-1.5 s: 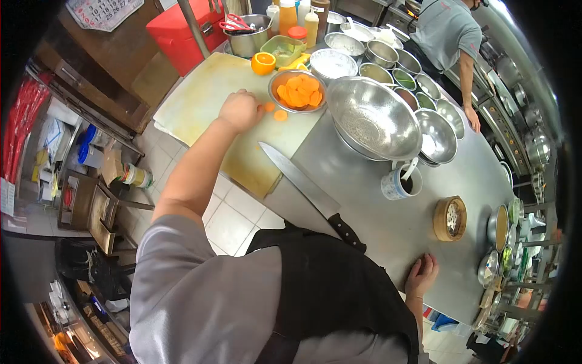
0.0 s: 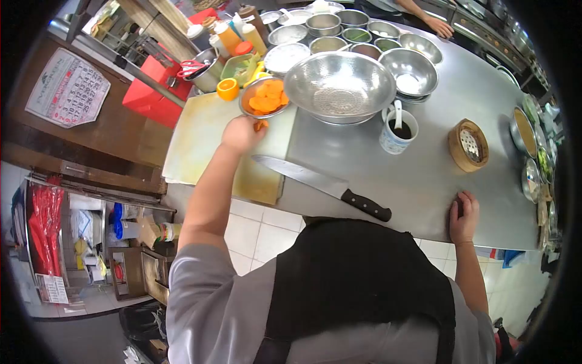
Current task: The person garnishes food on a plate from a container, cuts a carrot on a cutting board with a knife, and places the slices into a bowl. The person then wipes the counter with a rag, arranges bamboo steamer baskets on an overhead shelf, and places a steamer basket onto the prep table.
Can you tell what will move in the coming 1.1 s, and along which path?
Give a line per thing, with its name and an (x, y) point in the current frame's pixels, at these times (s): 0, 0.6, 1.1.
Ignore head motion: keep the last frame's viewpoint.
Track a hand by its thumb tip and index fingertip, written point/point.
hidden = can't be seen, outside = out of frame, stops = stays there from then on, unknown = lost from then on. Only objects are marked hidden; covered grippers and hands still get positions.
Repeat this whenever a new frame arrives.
small carrot slices: (261, 126) (268, 126) (288, 143)
left hand: (262, 129)/(253, 131) (269, 132)/(263, 127) (284, 146)/(285, 141)
right hand: (457, 204)/(461, 194) (457, 204)/(462, 194) (422, 193)/(422, 187)

